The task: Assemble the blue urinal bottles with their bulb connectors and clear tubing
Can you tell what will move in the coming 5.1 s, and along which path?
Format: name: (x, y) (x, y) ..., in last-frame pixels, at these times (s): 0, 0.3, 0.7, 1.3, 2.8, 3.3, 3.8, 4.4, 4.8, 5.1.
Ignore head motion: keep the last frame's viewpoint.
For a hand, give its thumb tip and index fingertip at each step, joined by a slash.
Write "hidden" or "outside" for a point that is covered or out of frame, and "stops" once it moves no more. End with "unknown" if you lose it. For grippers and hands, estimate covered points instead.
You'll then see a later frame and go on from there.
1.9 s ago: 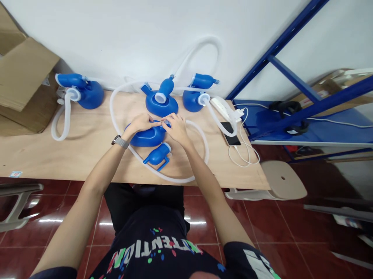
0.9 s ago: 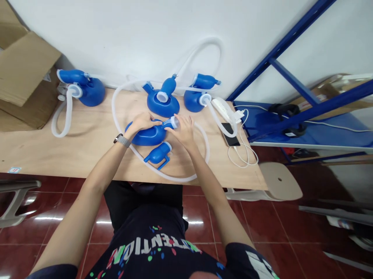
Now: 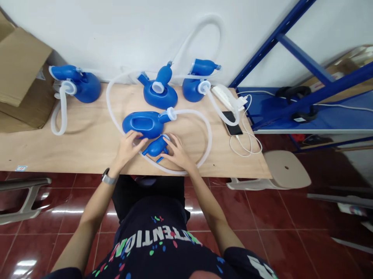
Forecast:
blue bulb connector with handle: (156, 147) (157, 147) (175, 147) (193, 154) (193, 152) (176, 140) (173, 139) (171, 144) (170, 146) (170, 149)
clear corrugated tube with cap: (149, 160) (149, 160) (139, 152) (133, 137) hidden (156, 178) (157, 182) (158, 183) (158, 182) (165, 182)
left hand: (147, 139)/(145, 137) (154, 154)/(152, 146) (147, 135)/(146, 129) (73, 61)/(78, 70) unknown
right hand: (161, 155)/(162, 138) (159, 157)/(161, 137) (172, 155)/(179, 140) (190, 161)/(195, 150) (188, 159)/(196, 148) (172, 146)/(182, 132) (171, 145)/(177, 128) (171, 150)/(171, 135) (172, 154)/(171, 136) (171, 158)/(170, 140)

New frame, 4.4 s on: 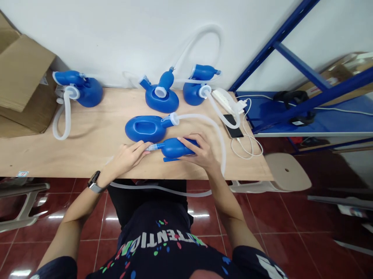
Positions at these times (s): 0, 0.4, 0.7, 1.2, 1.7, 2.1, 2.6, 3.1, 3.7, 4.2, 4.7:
blue bulb connector with handle: (175, 148) (175, 151) (175, 154) (179, 141) (174, 145) (173, 144) (172, 144) (175, 144) (173, 147) (135, 105) (150, 114)
clear corrugated tube with cap: (175, 192) (181, 191) (186, 193) (193, 194) (194, 194) (194, 194) (195, 192) (195, 191) (193, 194) (194, 194) (198, 190)
left hand: (148, 153)/(152, 145) (153, 152)/(155, 146) (158, 155)/(159, 151) (149, 149)/(149, 140) (149, 142)/(156, 144) (149, 142)/(153, 150) (153, 146)/(154, 156) (160, 148)/(155, 160) (151, 155)/(144, 143) (126, 120)/(120, 120) (141, 129)/(134, 126)
right hand: (175, 154)/(175, 139) (176, 158)/(176, 141) (176, 162)/(174, 145) (170, 147)/(177, 129) (168, 152)/(173, 134) (169, 149)/(171, 134) (173, 149)/(170, 137) (178, 147)/(173, 139) (172, 152)/(171, 140) (169, 128)/(174, 110) (164, 126)/(163, 117)

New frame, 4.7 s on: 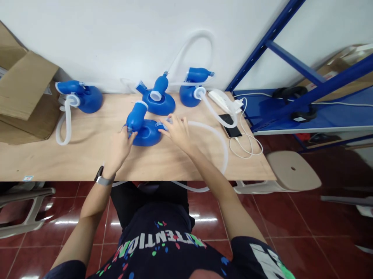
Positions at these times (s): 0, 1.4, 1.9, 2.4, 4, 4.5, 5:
blue urinal bottle: (147, 134) hidden hidden (92, 115) stops
blue bulb connector with handle: (136, 117) hidden hidden (75, 96) stops
clear corrugated tube with cap: (195, 190) hidden hidden (131, 161) (132, 164) (115, 157) (64, 185)
blue urinal bottle: (90, 100) (90, 100) (90, 100) (68, 93) hidden hidden (174, 146)
blue bulb connector with handle: (70, 87) (70, 87) (70, 87) (59, 84) hidden hidden (157, 129)
clear corrugated tube with cap: (63, 143) (63, 143) (63, 143) (51, 138) hidden hidden outside
right hand: (160, 129)/(160, 119) (161, 185)/(159, 168) (143, 197)/(142, 166) (141, 165)/(138, 152) (138, 163)/(138, 153) (128, 148)/(130, 137) (134, 193)/(127, 177)

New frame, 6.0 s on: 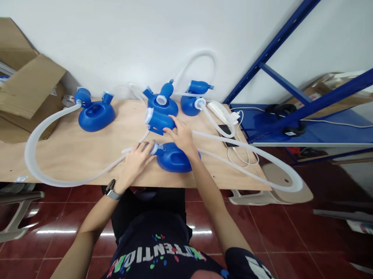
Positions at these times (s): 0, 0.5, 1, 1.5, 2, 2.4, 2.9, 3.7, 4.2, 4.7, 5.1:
blue bulb connector with handle: (161, 122) (173, 135) (175, 143) (187, 142) (167, 127) (157, 132) (161, 121) (139, 124) (144, 128) (146, 132) (151, 136)
clear corrugated tube with cap: (297, 184) (314, 184) (325, 191) (329, 172) (298, 169) (276, 151) (265, 169) (242, 147) (240, 141) (229, 136) (233, 130)
translucent plastic lid: (149, 116) (158, 127) (154, 135) (141, 138) (132, 133) (124, 130) hidden hidden hidden hidden hidden
white plastic ring: hidden hidden hidden (168, 138) (151, 125) (144, 132) (121, 128) hidden hidden hidden (124, 132)
left hand: (156, 156)/(155, 142) (161, 146)/(154, 132) (151, 147)/(155, 141) (127, 135)/(135, 130) unknown
right hand: (163, 126)/(166, 115) (177, 137)/(179, 131) (172, 145)/(180, 135) (190, 133)/(190, 133) (169, 123)/(169, 121) (161, 128)/(162, 127) (165, 126)/(169, 114) (168, 129)/(165, 129) (167, 128)/(166, 133) (174, 120)/(169, 124) (186, 105)/(182, 99)

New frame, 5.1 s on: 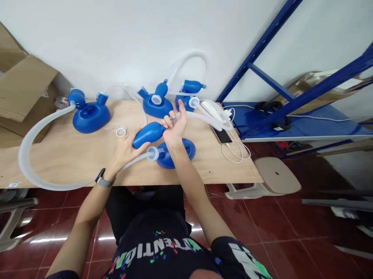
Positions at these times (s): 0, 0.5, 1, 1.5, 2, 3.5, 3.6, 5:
blue bulb connector with handle: (149, 134) (143, 131) (137, 133) (153, 136) (155, 132) stops
clear corrugated tube with cap: (226, 126) (229, 124) (237, 122) (227, 131) (226, 131) (228, 137) stops
left hand: (149, 143)/(142, 130) (140, 122)/(137, 136) (138, 137)/(132, 127) (149, 138)/(146, 125) (160, 158)/(159, 151) (161, 139)/(156, 142) (160, 144)/(153, 147) (140, 133)/(136, 135)
right hand: (181, 104)/(177, 98) (165, 95)/(166, 90) (188, 99)/(177, 101) (165, 150)/(160, 141) (157, 155)/(161, 153) (157, 152)/(156, 143) (157, 152)/(156, 143) (162, 147)/(161, 134)

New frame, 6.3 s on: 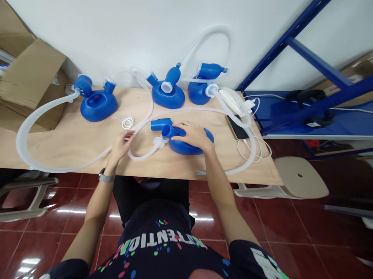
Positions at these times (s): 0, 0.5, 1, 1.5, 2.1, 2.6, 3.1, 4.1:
blue urinal bottle: (189, 142) (196, 138) (193, 139) (190, 140) (190, 138) (197, 129) stops
blue bulb connector with handle: (161, 124) (161, 124) (161, 124) (161, 124) (161, 124) (158, 127) (147, 136) (153, 135)
white plastic ring: (126, 125) (126, 125) (126, 125) (126, 125) (126, 125) (131, 131) (136, 134) (145, 135)
white plastic ring: (129, 122) (123, 120) (170, 129) (169, 130) (167, 131) (175, 114) stops
left hand: (135, 134)/(135, 133) (127, 125)/(126, 124) (172, 134)/(172, 120) (180, 132)/(179, 124) (165, 124)/(173, 111) (133, 132)/(133, 132) (143, 133)/(144, 125) unknown
right hand: (171, 137)/(172, 126) (178, 131)/(179, 122) (174, 133)/(175, 125) (172, 136)/(171, 128) (171, 136)/(171, 127) (160, 133)/(153, 124) (146, 140)/(143, 126) (148, 140)/(146, 129)

